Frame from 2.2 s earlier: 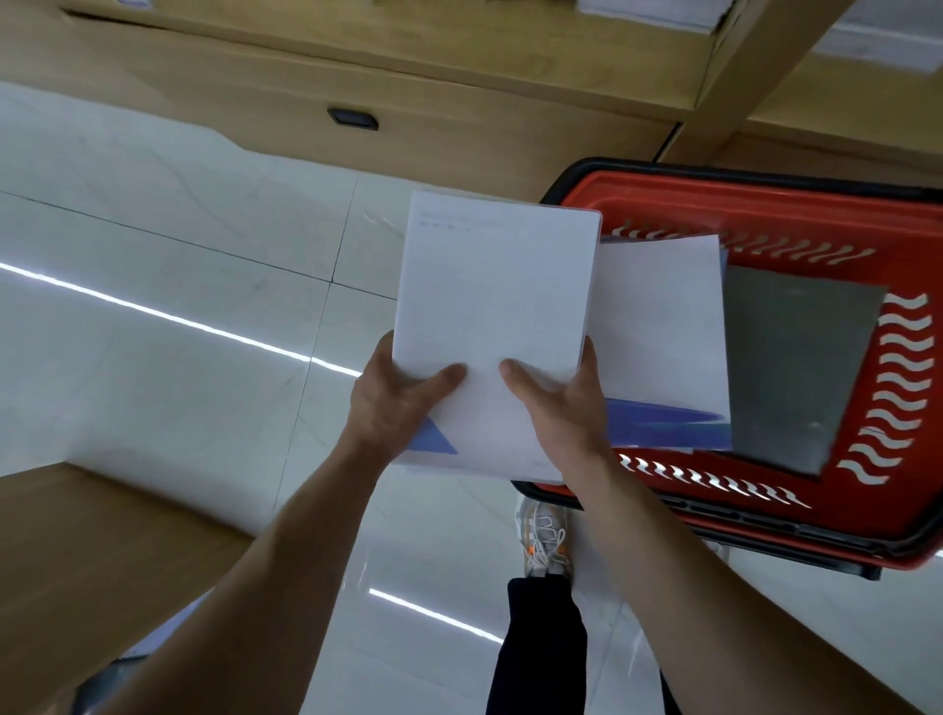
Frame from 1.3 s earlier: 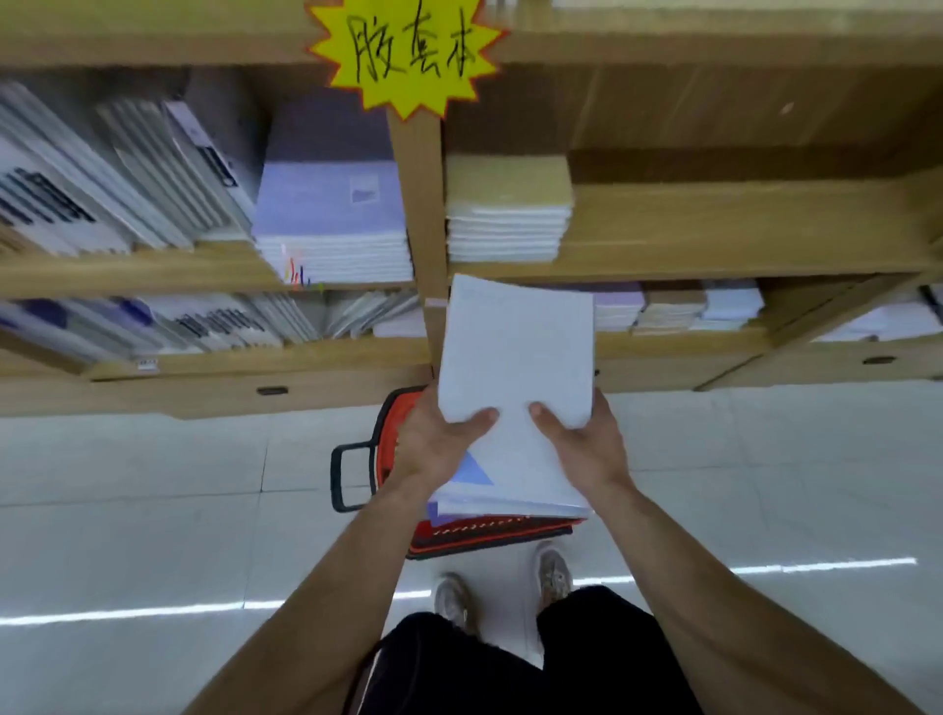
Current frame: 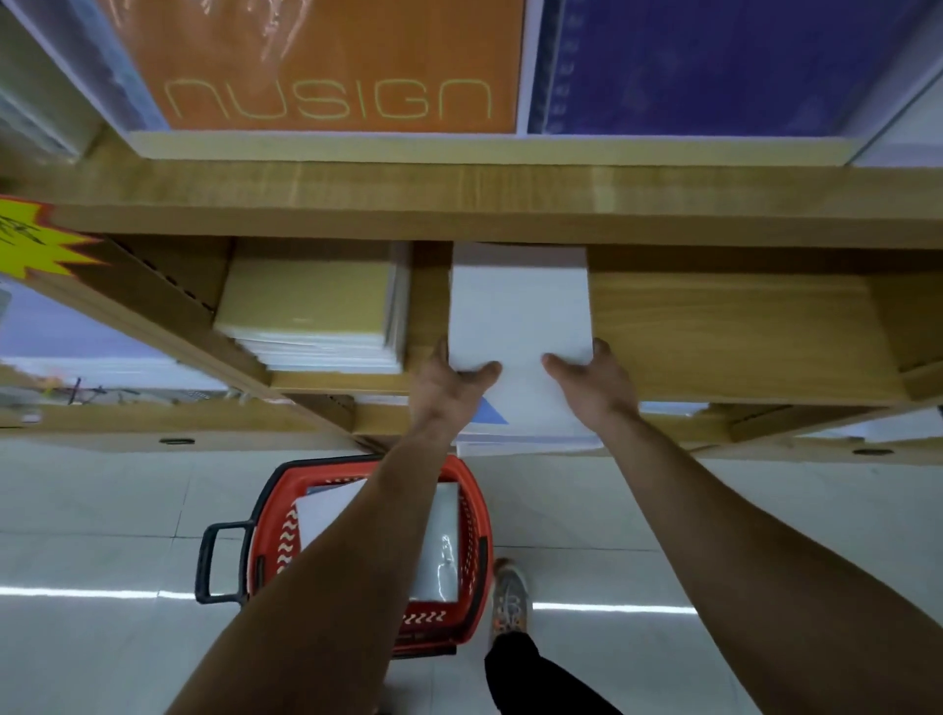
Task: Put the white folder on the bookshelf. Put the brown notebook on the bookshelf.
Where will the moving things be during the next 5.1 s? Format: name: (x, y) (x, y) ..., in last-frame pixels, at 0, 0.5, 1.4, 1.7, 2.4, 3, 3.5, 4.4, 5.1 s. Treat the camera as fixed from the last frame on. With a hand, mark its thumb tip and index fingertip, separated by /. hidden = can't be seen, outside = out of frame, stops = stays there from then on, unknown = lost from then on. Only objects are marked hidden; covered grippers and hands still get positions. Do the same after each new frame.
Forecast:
white folder stack with blue triangle: (522, 343) (532, 334) (511, 298) (509, 290) (509, 279) (505, 295) (505, 295) hidden hidden
gray-green glossy notebooks: (436, 543) (436, 543) (436, 543) (436, 543) (436, 543) (436, 543) (436, 543) (422, 529) (420, 528)
left hand: (500, 361)/(466, 343) (490, 356)/(470, 354) (494, 379)/(459, 346) (469, 378)/(444, 350) (485, 349)/(452, 342) (394, 511)/(385, 484) (335, 584)/(327, 542) (377, 567)/(374, 513) (378, 566)/(375, 512)
right hand: (545, 353)/(572, 350) (557, 377)/(578, 353) (542, 346)/(577, 298) (531, 369)/(575, 308) (535, 345)/(577, 304) (481, 504)/(523, 458) (420, 590)/(455, 567) (423, 545)/(458, 541) (423, 542)/(454, 535)

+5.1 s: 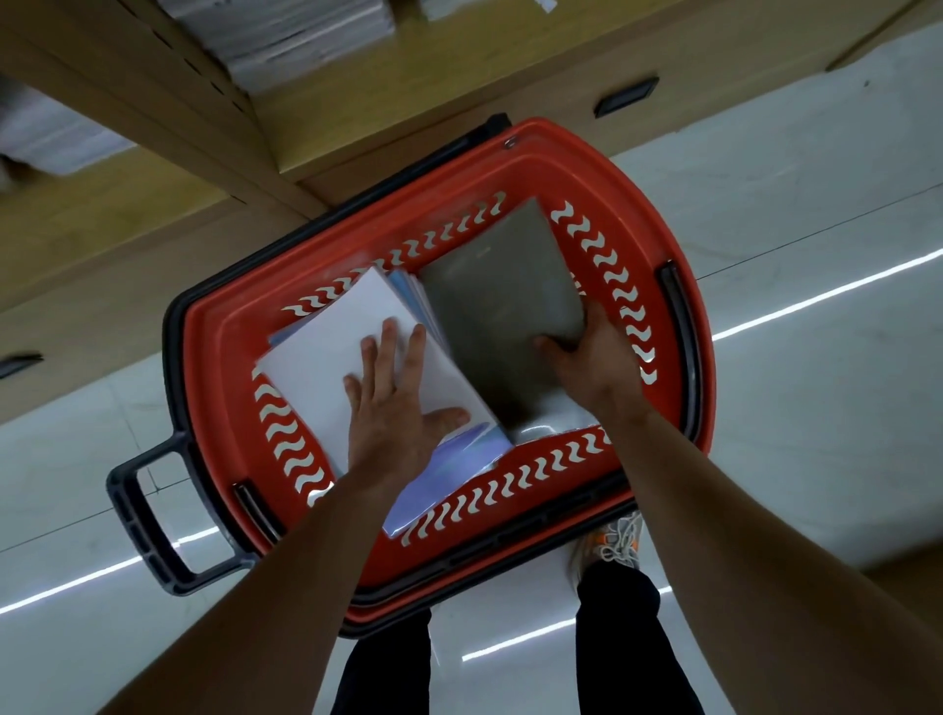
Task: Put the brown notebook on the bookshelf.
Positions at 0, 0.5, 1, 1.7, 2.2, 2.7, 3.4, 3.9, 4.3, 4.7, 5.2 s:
gray-green glossy notebooks: (507, 317) (501, 316) (507, 321) (553, 373) (385, 415) (427, 378) (415, 404) (410, 404) (407, 407) (276, 505) (331, 493)
brown glossy notebook: hidden hidden hidden hidden (478, 270) (478, 270) (510, 290) (506, 294) (629, 305) (478, 417) (420, 395)
left hand: (465, 406)/(413, 323) (465, 407)/(413, 323) (463, 405)/(412, 325) (325, 393)/(250, 285) (253, 454)/(222, 406) (388, 413)/(351, 337) (473, 398)/(431, 304) (471, 394)/(440, 300) (461, 399)/(419, 298) (264, 432)/(196, 293) (359, 393)/(319, 291)
right hand: (530, 334)/(574, 303) (532, 347)/(579, 310) (521, 343)/(562, 304) (619, 423)/(659, 308) (399, 422)/(393, 344) (473, 354)/(508, 289) (553, 319)/(577, 297) (529, 317)/(543, 300) (674, 294)/(681, 275) (525, 351)/(514, 301) (472, 345)/(468, 288)

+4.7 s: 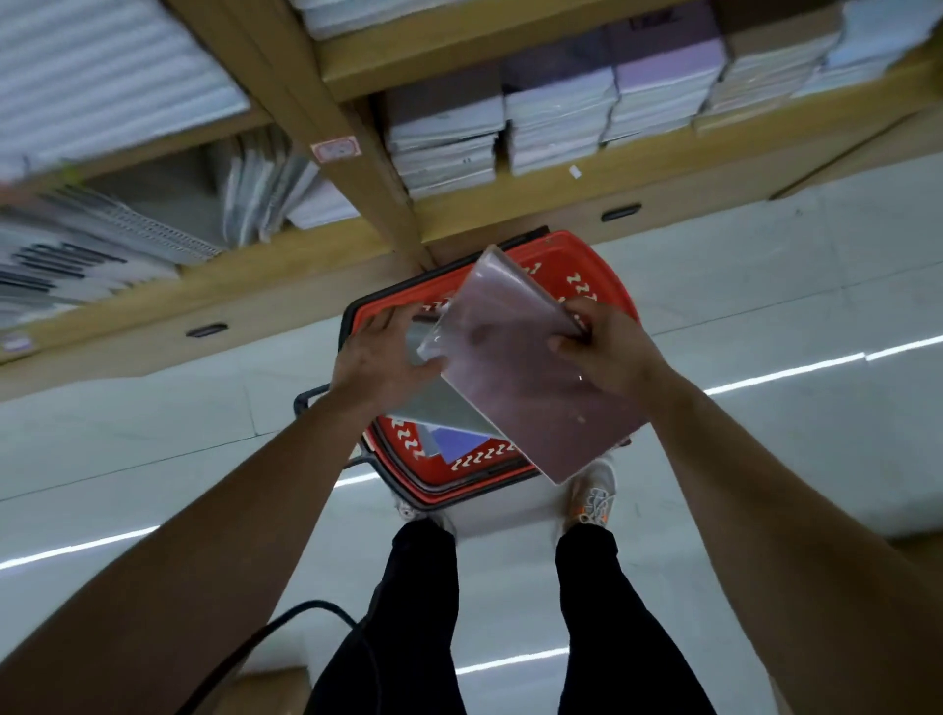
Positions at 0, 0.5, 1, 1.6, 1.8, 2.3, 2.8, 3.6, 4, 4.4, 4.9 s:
gray-green glossy notebooks: (435, 398) (433, 415) (471, 429) (540, 350) (539, 331) (532, 287) hidden hidden hidden hidden hidden
brown glossy notebook: (530, 366) (485, 371) (469, 371) (464, 371) (470, 368) (489, 356) (458, 360) (466, 374) (464, 375) (517, 360) (878, 255)
left hand: (445, 361)/(421, 304) (458, 363)/(445, 308) (439, 377)/(414, 316) (485, 363)/(478, 319) (487, 357)/(475, 310) (491, 353)/(459, 303) (448, 355)/(410, 327) (452, 365)/(435, 358) (449, 365)/(428, 355) (491, 360)/(466, 331) (739, 247)/(658, 191)
right hand: (553, 340)/(550, 323) (518, 347)/(519, 316) (523, 369)/(542, 331) (495, 373)/(544, 367) (500, 363)/(540, 349) (518, 338)/(533, 305) (476, 334)/(518, 301) (480, 364)/(506, 340) (482, 371)/(493, 355) (543, 340)/(567, 318) (870, 198)/(875, 169)

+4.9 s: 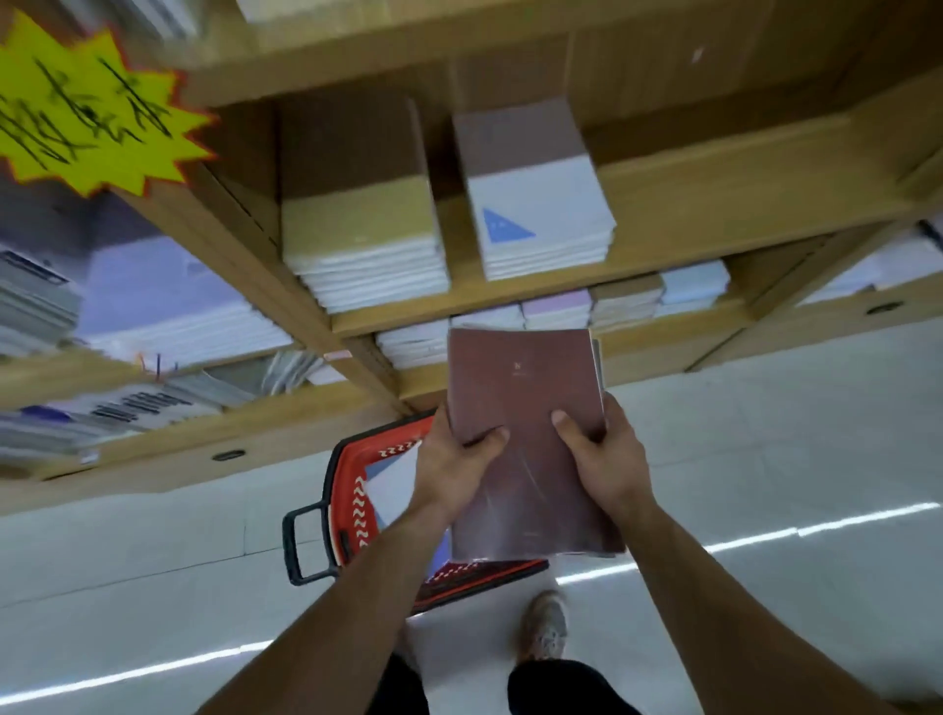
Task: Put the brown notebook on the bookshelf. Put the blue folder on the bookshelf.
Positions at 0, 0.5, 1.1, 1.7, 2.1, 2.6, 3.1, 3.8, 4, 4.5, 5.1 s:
brown glossy notebook: (528, 442) (607, 322) (551, 215) (548, 197) (541, 187) (541, 185) (538, 184) (535, 162) (535, 162) (535, 162) hidden
white folder stack with blue band: (398, 494) (398, 494) (398, 494) (398, 494) (398, 494) (398, 494) (398, 494) (398, 494) (398, 494) (398, 494) (404, 516)
left hand: (504, 431)/(473, 402) (581, 305)/(533, 285) (535, 173)/(488, 187) (523, 224)/(495, 224) (513, 189)/(484, 191) (502, 194)/(476, 211) (513, 202)/(470, 199) (429, 408)/(391, 390) (374, 479)/(340, 439) (359, 609)/(340, 601) (404, 547)/(384, 542)
right hand: (560, 413)/(578, 396) (648, 275)/(667, 266) (593, 169)/(591, 151) (601, 214)/(611, 190) (589, 180)/(596, 170) (587, 185)/(594, 176) (584, 190)/(595, 184) (561, 358)/(588, 303) (521, 419)/(547, 362) (459, 537)/(474, 502) (444, 522)/(457, 496)

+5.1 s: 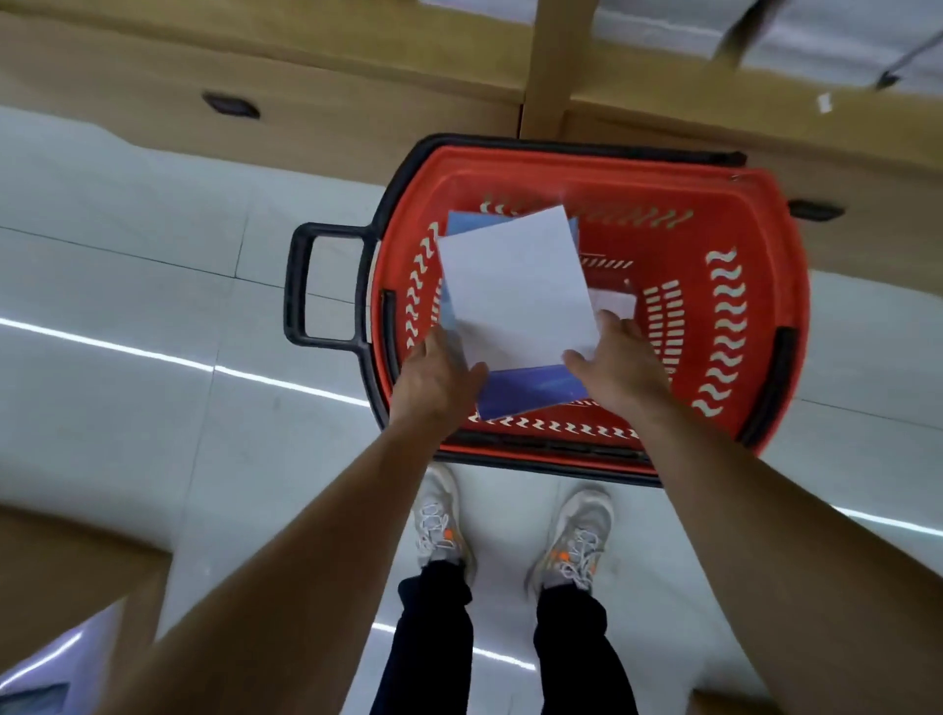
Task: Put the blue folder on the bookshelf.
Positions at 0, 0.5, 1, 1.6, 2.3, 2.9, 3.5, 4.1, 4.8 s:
white folder stack with blue band: (519, 310) (527, 315) (509, 301) (518, 305) (548, 311) (561, 312) (588, 298) (652, 258) outside
left hand: (486, 359)/(450, 337) (483, 345)/(455, 304) (494, 339)/(441, 293) (502, 355)/(447, 305) (531, 305)/(485, 241) (533, 309)/(503, 246) (555, 287)/(513, 226) (610, 278)/(590, 303) outside/(818, 183)
right hand: (564, 350)/(596, 319) (556, 353)/(586, 348) (524, 339)/(559, 313) (534, 329)/(563, 322) (558, 343)/(591, 313) (577, 339)/(600, 306) (606, 335)/(625, 312) (685, 320)/(697, 289) outside

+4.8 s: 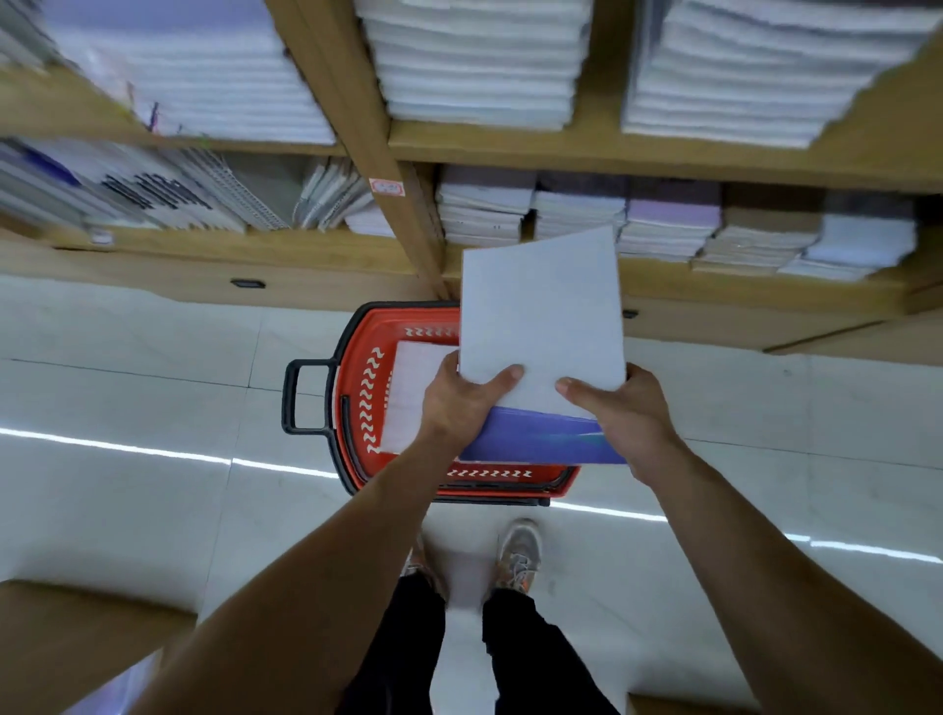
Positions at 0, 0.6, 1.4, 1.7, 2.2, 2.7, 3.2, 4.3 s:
white folder stack with blue band: (541, 348) (863, 301) outside outside outside outside outside outside
left hand: (520, 363)/(481, 356) (835, 313)/(718, 287) outside outside outside outside/(917, 44) outside outside
right hand: (557, 384)/(572, 370) (892, 366)/(895, 369) outside outside outside outside outside outside

